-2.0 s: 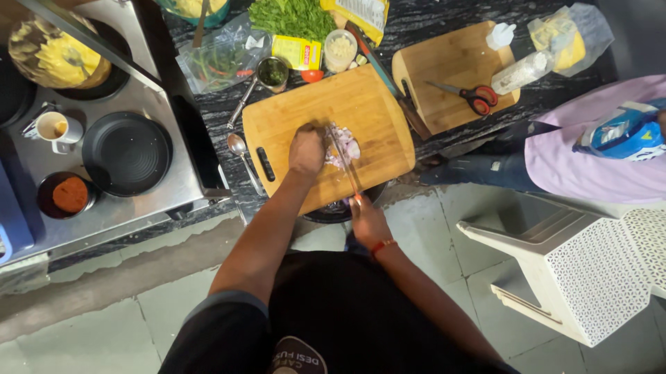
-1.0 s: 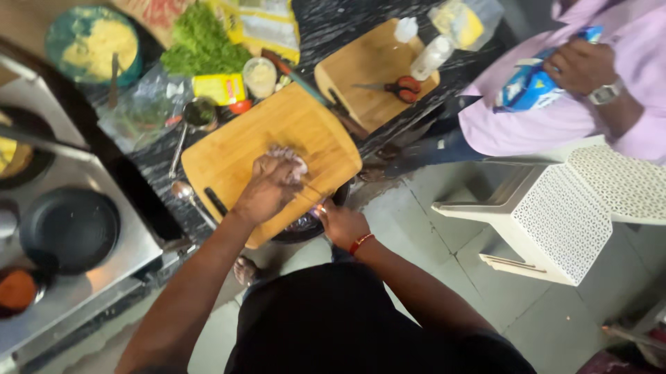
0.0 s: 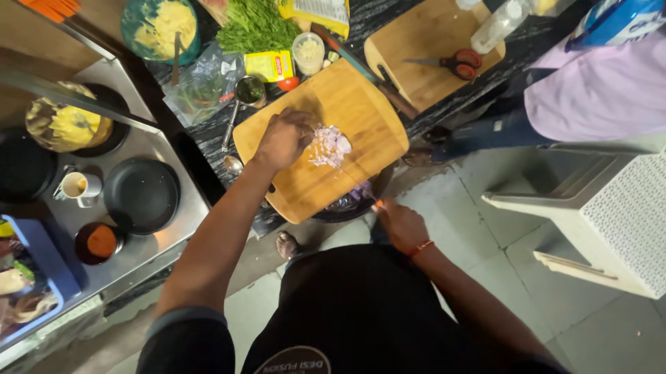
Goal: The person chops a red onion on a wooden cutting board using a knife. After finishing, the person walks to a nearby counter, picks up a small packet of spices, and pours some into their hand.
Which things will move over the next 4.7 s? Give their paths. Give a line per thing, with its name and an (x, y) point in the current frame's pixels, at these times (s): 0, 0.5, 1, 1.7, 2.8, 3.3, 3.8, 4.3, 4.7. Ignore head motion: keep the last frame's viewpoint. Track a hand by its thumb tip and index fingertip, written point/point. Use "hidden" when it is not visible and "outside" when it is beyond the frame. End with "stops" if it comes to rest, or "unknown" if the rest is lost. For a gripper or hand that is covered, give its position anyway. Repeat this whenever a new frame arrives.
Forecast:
orange-handled knife: (359, 187) (345, 185) (342, 185) (333, 182) (346, 155) (347, 163) (343, 154) (337, 168) (336, 170)
red onion piece: (343, 145) (343, 145) (343, 145) hidden hidden (291, 167) (297, 166) (308, 157) hidden
left hand: (309, 142)/(310, 139) (310, 141)/(304, 131) (334, 147)/(335, 129) (347, 148)/(347, 145) (326, 105)/(332, 96) (293, 164)/(289, 160) (299, 171)/(304, 164) (315, 163)/(316, 156) (313, 159)/(314, 152)
right hand: (378, 210)/(384, 207) (365, 213)/(375, 210) (353, 210)/(359, 207) (350, 199)/(357, 195) (368, 172)/(377, 172) (367, 188)/(372, 185) (362, 180)/(367, 176) (354, 198)/(358, 188) (349, 198)/(358, 192)

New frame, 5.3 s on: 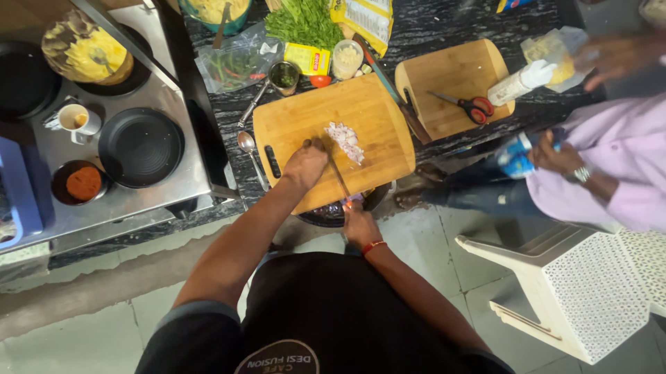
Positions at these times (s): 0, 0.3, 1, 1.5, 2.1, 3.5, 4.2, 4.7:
orange-handled knife: (338, 175) (339, 176) (341, 171) (342, 173) (355, 168) (344, 172) stops
right hand: (344, 205)/(352, 199) (344, 206)/(348, 193) (347, 205)/(349, 196) (350, 204)/(355, 195) (361, 198)/(364, 193) (352, 203)/(357, 198) (353, 203)/(358, 196) (359, 200)/(361, 194)

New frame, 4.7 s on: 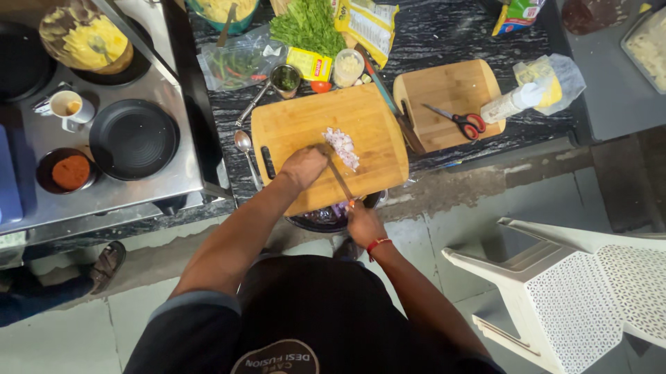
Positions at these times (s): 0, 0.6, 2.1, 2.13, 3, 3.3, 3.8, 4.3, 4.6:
right hand: (350, 207)/(353, 201) (352, 208)/(354, 196) (358, 204)/(361, 194) (358, 204)/(360, 194) (358, 207)/(365, 206) (357, 207)/(364, 205) (358, 207)/(365, 206) (357, 207)/(363, 208) (356, 208)/(362, 199)

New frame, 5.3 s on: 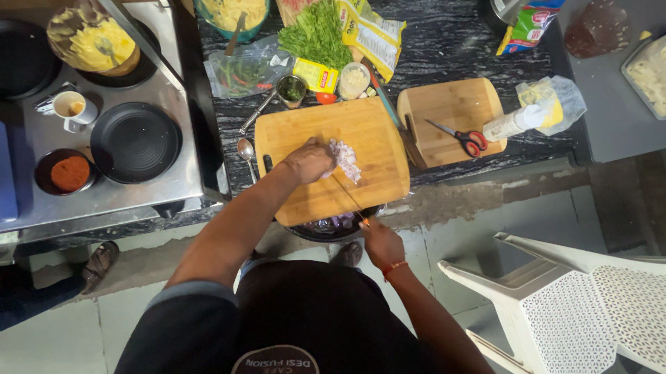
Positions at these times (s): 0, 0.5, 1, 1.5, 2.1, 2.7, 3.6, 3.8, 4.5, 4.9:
orange-handled knife: (348, 193) (343, 189) (341, 187) (338, 186) (341, 192) (339, 189) (339, 191) (335, 186) stops
right hand: (364, 227)/(370, 225) (348, 222)/(353, 227) (345, 219)/(348, 217) (342, 218)/(346, 214) (347, 228)/(351, 229) (344, 222)/(349, 217) (344, 225)/(348, 221) (340, 219)/(344, 212) (343, 226)/(348, 218) (338, 225)/(340, 223)

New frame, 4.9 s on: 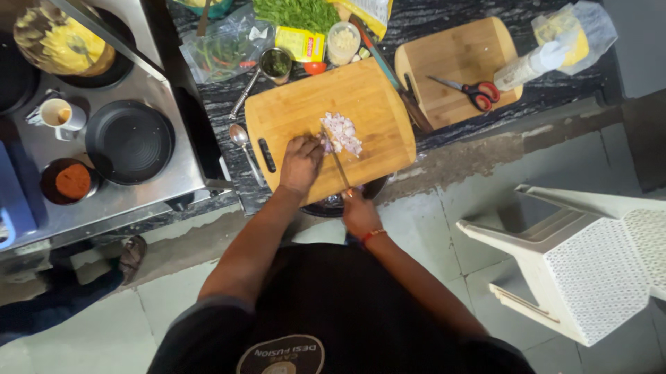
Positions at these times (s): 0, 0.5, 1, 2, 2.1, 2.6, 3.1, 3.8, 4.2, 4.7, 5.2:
right hand: (347, 199)/(349, 196) (347, 200)/(353, 193) (346, 199)/(351, 191) (342, 206)/(343, 202) (345, 213)/(345, 210) (345, 204)/(356, 191) (342, 204)/(346, 195) (339, 202)/(342, 197) (342, 198)/(356, 192) stops

